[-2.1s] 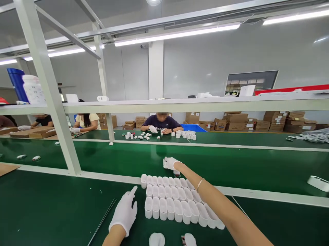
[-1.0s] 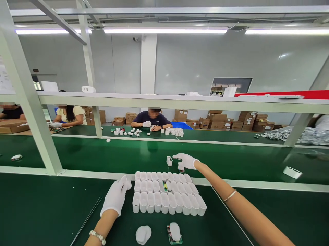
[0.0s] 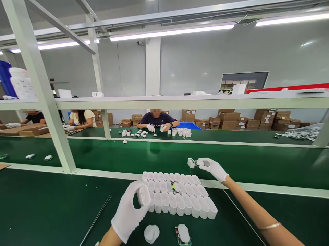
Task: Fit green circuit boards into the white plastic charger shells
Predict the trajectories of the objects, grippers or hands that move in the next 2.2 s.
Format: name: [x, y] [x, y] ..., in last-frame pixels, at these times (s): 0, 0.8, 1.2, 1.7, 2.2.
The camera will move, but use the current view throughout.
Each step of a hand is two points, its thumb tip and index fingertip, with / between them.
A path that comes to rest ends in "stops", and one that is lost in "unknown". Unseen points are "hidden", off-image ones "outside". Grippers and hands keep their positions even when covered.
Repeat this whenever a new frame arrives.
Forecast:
white charger shell: [144, 196] [148, 207] [148, 208] [150, 212] [152, 234]
green circuit board with white pad: [199, 163] [161, 199] [161, 201] [160, 206] [154, 226]
left hand: [144, 197]/[144, 184] [151, 207]/[148, 190] [150, 208]/[148, 192] [150, 215]/[148, 194] [159, 234]/[160, 226]
right hand: [190, 158]/[189, 156] [164, 212]/[163, 215] [165, 217]/[166, 221] [157, 221]/[160, 223] [159, 236]/[146, 222]

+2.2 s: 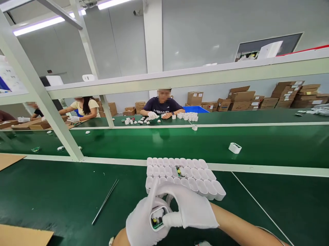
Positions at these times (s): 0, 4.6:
white charger shell: [158, 217] [232, 151]
white charger shell: [149, 184] [148, 194]
green circuit board with white pad: [180, 171] [158, 191]
left hand: [166, 216]/[167, 209] [142, 185]/[152, 183]
right hand: [165, 222]/[151, 208] [165, 193]/[156, 182]

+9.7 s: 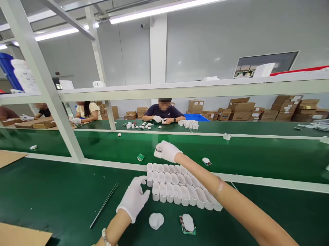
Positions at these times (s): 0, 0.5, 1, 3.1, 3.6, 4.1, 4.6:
white charger shell: [159, 150] [171, 153] stops
white charger shell: [150, 178] [150, 178] [148, 180] [145, 184] [154, 192] [158, 211] [158, 212]
green circuit board with white pad: hidden [184, 158] hidden [232, 217] stops
green circuit board with white pad: [140, 158] [140, 158] [140, 158] [183, 160] [176, 188] [174, 205] [168, 211]
left hand: [147, 191]/[148, 178] [144, 191]/[150, 181] [145, 188]/[148, 186] [148, 185]/[149, 181] [156, 199]/[151, 176] [149, 200]/[158, 202] [152, 199]/[157, 201]
right hand: [156, 155]/[160, 157] [188, 149]/[190, 147] unknown

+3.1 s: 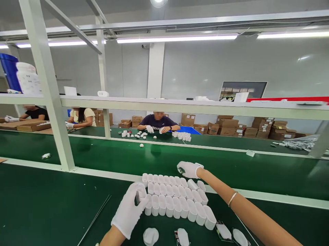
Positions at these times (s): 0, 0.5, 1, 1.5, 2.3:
white charger shell: [141, 195] [151, 203] [157, 222] stops
green circuit board with white pad: [181, 169] [179, 192] [175, 210] [168, 217] [167, 221]
left hand: [144, 196]/[145, 192] [152, 210]/[147, 187] [148, 209]/[155, 213] [151, 209]/[153, 212] [153, 211]/[155, 213]
right hand: [173, 163]/[173, 161] [173, 200]/[169, 187] [175, 224]/[170, 206] [169, 223]/[166, 226] [167, 230]/[165, 235]

